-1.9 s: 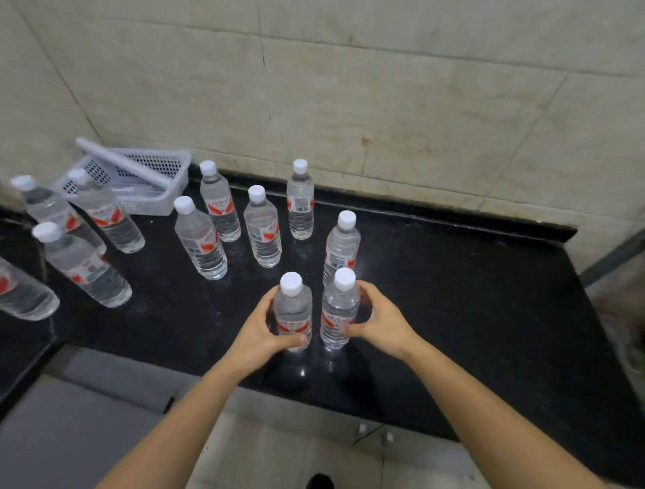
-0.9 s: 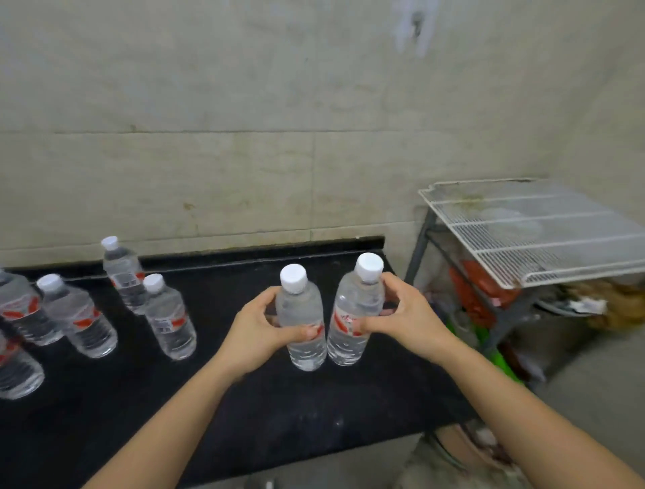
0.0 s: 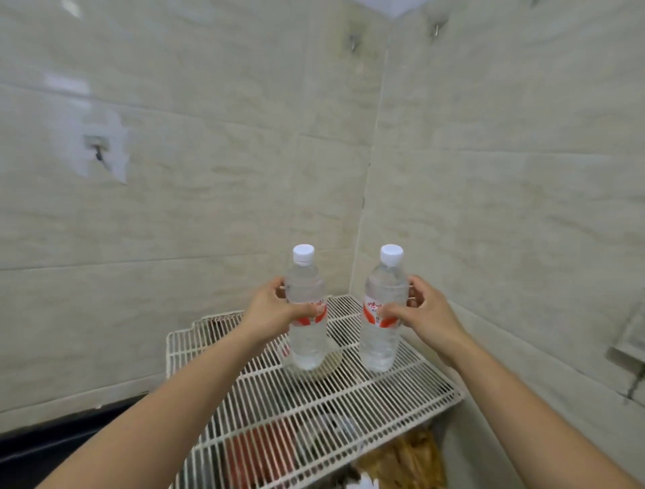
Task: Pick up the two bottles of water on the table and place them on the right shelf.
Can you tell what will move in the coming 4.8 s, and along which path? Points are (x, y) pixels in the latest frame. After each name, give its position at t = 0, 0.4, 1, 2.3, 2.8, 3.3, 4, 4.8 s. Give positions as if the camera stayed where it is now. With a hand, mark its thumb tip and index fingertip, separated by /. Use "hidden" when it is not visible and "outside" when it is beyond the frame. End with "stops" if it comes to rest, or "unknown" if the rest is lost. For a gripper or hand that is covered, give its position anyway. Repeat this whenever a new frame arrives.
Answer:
clear water bottle with red label: (306, 308) (324, 273) (327, 271) (331, 273) stops
clear water bottle with red label: (383, 310) (367, 273) (350, 272) (352, 272) (354, 266) stops
left hand: (323, 307)/(304, 284) (337, 271)/(322, 257) (338, 266)/(327, 254) (337, 275)/(327, 258) (314, 286)/(299, 272) (67, 446)/(49, 424) unknown
right hand: (378, 312)/(384, 289) (367, 275)/(368, 258) (353, 271)/(345, 255) (348, 282)/(347, 266) (341, 292)/(351, 281) (152, 436)/(166, 402) unknown

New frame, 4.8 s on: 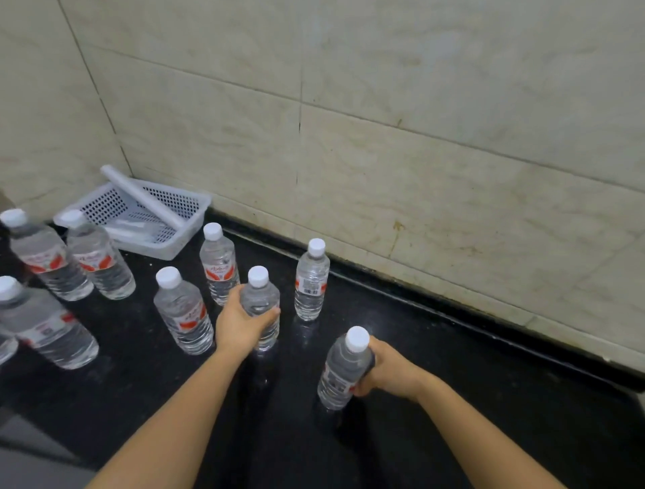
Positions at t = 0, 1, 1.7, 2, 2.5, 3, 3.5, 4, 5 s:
clear water bottle with red label: (260, 309) outside hidden outside outside outside outside outside outside
clear water bottle with red label: (344, 369) outside hidden hidden outside outside outside outside outside
left hand: (279, 311)/(252, 288) outside unknown
right hand: (365, 390)/(345, 354) outside unknown

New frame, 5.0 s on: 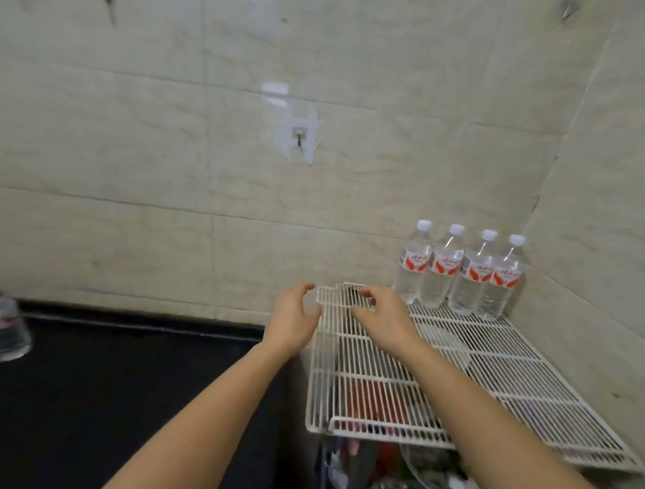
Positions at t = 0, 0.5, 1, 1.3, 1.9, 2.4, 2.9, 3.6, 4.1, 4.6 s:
clear water bottle with red label: outside outside outside outside outside outside outside (249, 389) (390, 310) (353, 262)
clear water bottle with red label: (10, 330) (10, 330) (10, 330) (10, 330) (13, 334) (2, 350) (9, 384) (369, 415) (477, 349) (406, 285)
left hand: (320, 301)/(311, 280) outside outside outside outside outside outside (233, 398)/(240, 356) (404, 307)/(396, 285) (365, 259)/(356, 239)
right hand: (352, 304)/(358, 290) (38, 403)/(71, 366) outside outside outside outside outside (312, 427)/(359, 388) (468, 340)/(494, 309) (401, 271)/(412, 253)

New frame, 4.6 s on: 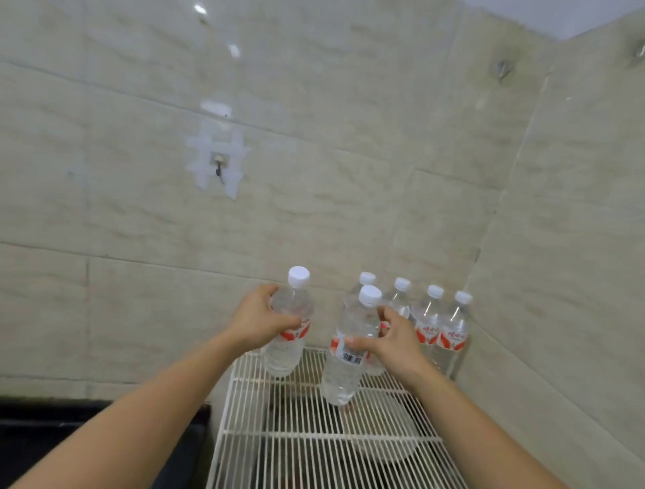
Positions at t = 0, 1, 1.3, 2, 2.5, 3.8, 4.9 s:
clear water bottle with red label: (352, 346) (316, 320) (316, 320) (314, 320) (310, 318) (315, 321) hidden
left hand: (302, 325)/(292, 296) (289, 312)/(282, 280) (288, 310)/(281, 279) (289, 309)/(280, 278) (284, 308)/(276, 277) (281, 313)/(276, 288) unknown
right hand: (346, 341)/(359, 313) (314, 286)/(328, 276) (324, 270)/(327, 268) (323, 272)/(332, 284) (314, 264)/(325, 275) (319, 280)/(329, 283) outside

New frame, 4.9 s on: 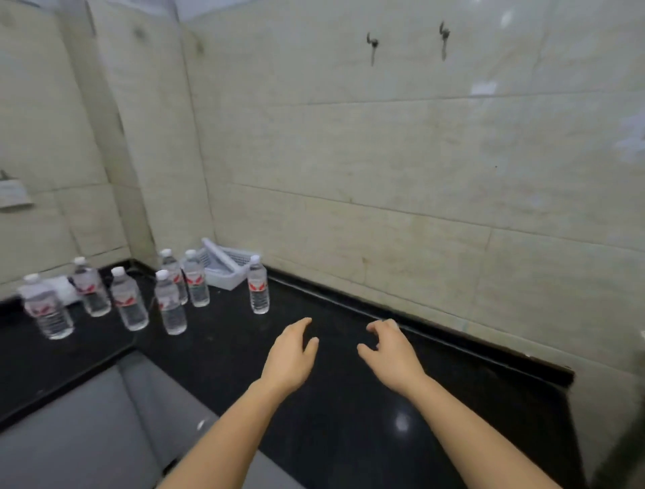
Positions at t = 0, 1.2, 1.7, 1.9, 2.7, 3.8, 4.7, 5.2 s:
clear water bottle with red label: (129, 299) (129, 299) (126, 300) (124, 300) (153, 323) outside outside outside
clear water bottle with red label: (170, 303) (131, 273) (118, 272) (119, 274) (142, 294) outside outside outside
left hand: (316, 336)/(308, 314) (109, 297)/(98, 294) (119, 298)/(118, 285) (119, 296)/(117, 287) (147, 319)/(154, 308) outside outside outside
right hand: (358, 342)/(367, 324) (143, 293)/(165, 281) (153, 301)/(156, 284) (143, 304)/(162, 286) (171, 324)/(191, 315) outside outside outside

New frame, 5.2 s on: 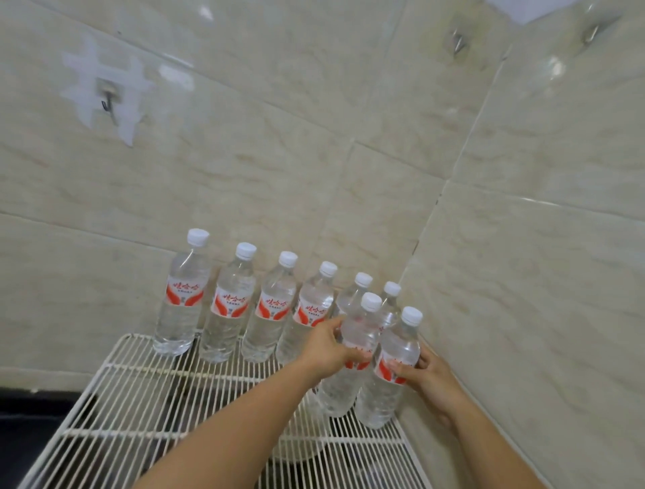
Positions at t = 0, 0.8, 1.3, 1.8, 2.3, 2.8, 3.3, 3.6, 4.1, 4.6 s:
clear water bottle with red label: (352, 355) (361, 354) (367, 351) stops
clear water bottle with red label: (391, 368) (397, 367) (401, 363) (410, 361) stops
left hand: (367, 360)/(362, 325) (377, 366)/(362, 322) (330, 370)/(320, 333) outside unknown
right hand: (387, 367)/(390, 340) (394, 377)/(392, 348) (393, 368)/(414, 358) outside unknown

